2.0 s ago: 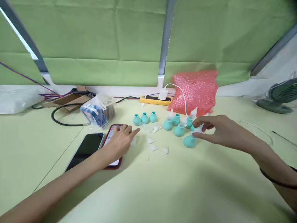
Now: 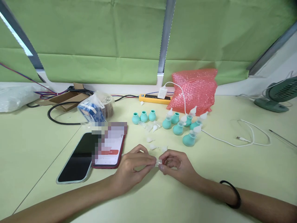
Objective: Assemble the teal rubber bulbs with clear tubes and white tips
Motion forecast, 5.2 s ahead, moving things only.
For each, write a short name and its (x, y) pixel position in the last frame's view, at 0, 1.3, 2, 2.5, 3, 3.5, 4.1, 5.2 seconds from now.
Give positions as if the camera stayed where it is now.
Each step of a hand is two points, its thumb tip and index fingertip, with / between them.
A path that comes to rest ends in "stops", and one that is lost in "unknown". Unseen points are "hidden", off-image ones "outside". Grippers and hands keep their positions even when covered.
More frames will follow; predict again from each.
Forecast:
clear plastic tube: (157, 164) (157, 164) (159, 163) (155, 162) (154, 167) (152, 169) (150, 161) (146, 157)
teal rubber bulb: (144, 117) (144, 117) (144, 117) (144, 117) (144, 117) (144, 117) hidden (153, 166)
left hand: (155, 166)/(160, 168) (152, 165)/(162, 163) (152, 170)/(165, 165) (158, 169)/(162, 160) (157, 174)/(162, 165) (159, 177)/(154, 173) (151, 168)/(156, 155) (145, 161)/(148, 153)
right hand: (159, 167)/(160, 163) (159, 169)/(160, 164) (161, 165)/(161, 162) (161, 169)/(159, 163) (161, 173)/(159, 167) (163, 175)/(157, 165) (140, 119)/(137, 106) (152, 175)/(146, 161)

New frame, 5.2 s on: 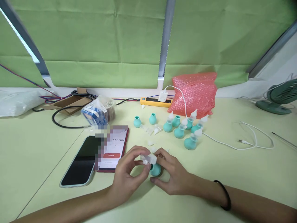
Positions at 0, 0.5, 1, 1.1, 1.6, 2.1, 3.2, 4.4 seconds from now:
clear plastic tube: (148, 160) (149, 161) (151, 163) (151, 163) (156, 168) (143, 148) (151, 162) (153, 163)
teal rubber bulb: (155, 170) (166, 166) (166, 167) (166, 167) (168, 167) (156, 159) (140, 167) (141, 170)
white cone tip: (151, 143) (151, 143) (151, 143) (151, 143) (151, 143) hidden (157, 145) (161, 159)
left hand: (147, 164)/(150, 156) (152, 164)/(154, 158) (152, 168)/(156, 168) (152, 168)/(157, 167) (147, 170)/(157, 167) (147, 155)/(149, 151) (153, 165)/(153, 159) (155, 169)/(156, 161)
right hand: (154, 179)/(148, 164) (164, 171)/(159, 163) (165, 164)/(161, 163) (165, 165)/(160, 164) (164, 178)/(165, 174) (159, 165)/(151, 150) (162, 149)/(159, 150) (161, 163)/(156, 160)

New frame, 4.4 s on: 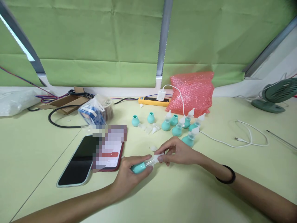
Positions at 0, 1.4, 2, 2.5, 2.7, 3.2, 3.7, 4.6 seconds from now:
clear plastic tube: (150, 162) (148, 161) (148, 164) (147, 164) (147, 163) (167, 151) (176, 131) (175, 132)
teal rubber bulb: (139, 168) (136, 167) (137, 170) (137, 171) (136, 170) (160, 159) (173, 138) (173, 138)
white cone tip: (158, 157) (155, 158) (154, 162) (153, 162) (153, 160) (173, 144) (178, 126) (178, 127)
left hand: (153, 167)/(154, 160) (151, 165)/(155, 160) (152, 167)/(155, 166) (151, 167)/(153, 168) (151, 168)/(154, 162) (146, 167)/(147, 150) (146, 170)/(157, 160) (143, 168)/(153, 173)
right hand: (158, 161)/(154, 158) (156, 160)/(152, 157) (157, 163)/(151, 161) (155, 165)/(151, 161) (154, 166)/(150, 160) (168, 142)/(169, 146) (175, 123)/(177, 126) (141, 129)/(139, 129)

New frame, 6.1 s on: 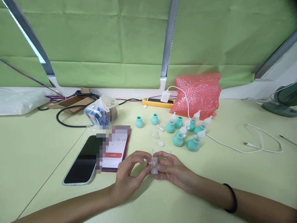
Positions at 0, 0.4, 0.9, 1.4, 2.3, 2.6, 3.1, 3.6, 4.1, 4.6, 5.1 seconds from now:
clear plastic tube: (155, 166) (156, 168) (157, 170) (157, 170) (159, 169) (160, 168) (161, 168) (162, 166) (165, 175) (164, 169) (164, 169)
left hand: (150, 168)/(146, 167) (150, 170)/(149, 166) (151, 173)/(148, 165) (151, 173)/(147, 163) (150, 179)/(151, 167) (147, 180)/(152, 166) (146, 174)/(160, 161) (143, 154)/(150, 148) (148, 150)/(151, 154) (160, 163)/(165, 160) (162, 168)/(167, 163)
right hand: (157, 167)/(155, 158) (157, 169)/(154, 161) (158, 170)/(154, 162) (158, 170)/(154, 162) (159, 167)/(153, 160) (161, 163)/(157, 161) (161, 162)/(157, 160) (163, 163)/(161, 160) (165, 171)/(162, 168) (163, 166)/(158, 161) (164, 165)/(159, 161)

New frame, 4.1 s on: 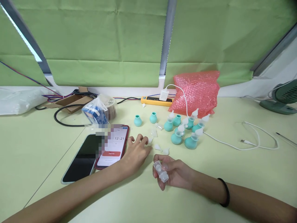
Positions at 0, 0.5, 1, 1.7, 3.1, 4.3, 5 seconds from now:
left hand: (146, 148)/(149, 152) (157, 161)/(162, 158) (159, 165)/(164, 161) (155, 164)/(164, 163) (150, 166)/(158, 168) (152, 169)/(158, 170) (152, 169)/(157, 170)
right hand: (162, 169)/(159, 165) (160, 164)/(155, 159) (161, 163)/(156, 159) (161, 162)/(154, 158) (161, 163)/(157, 162) stops

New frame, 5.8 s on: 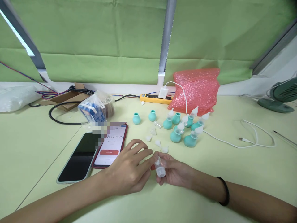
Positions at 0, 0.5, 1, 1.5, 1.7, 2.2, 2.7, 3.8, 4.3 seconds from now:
clear plastic tube: (160, 168) (159, 169) (159, 170) (160, 164) (167, 169) (165, 173) (160, 174) stops
left hand: (149, 164)/(159, 161) (151, 164)/(157, 164) (151, 166)/(153, 169) (153, 163)/(159, 139) (160, 172)/(162, 148) (162, 182)/(166, 163) (157, 184)/(162, 166) (158, 182)/(160, 167) (159, 184)/(164, 170)
right hand: (160, 162)/(157, 162) (160, 163)/(156, 162) (160, 163)/(156, 162) (164, 170)/(157, 151) (167, 183)/(167, 160) (171, 181)/(171, 174) (171, 188)/(170, 164) (170, 184)/(168, 164) (172, 185)/(167, 162)

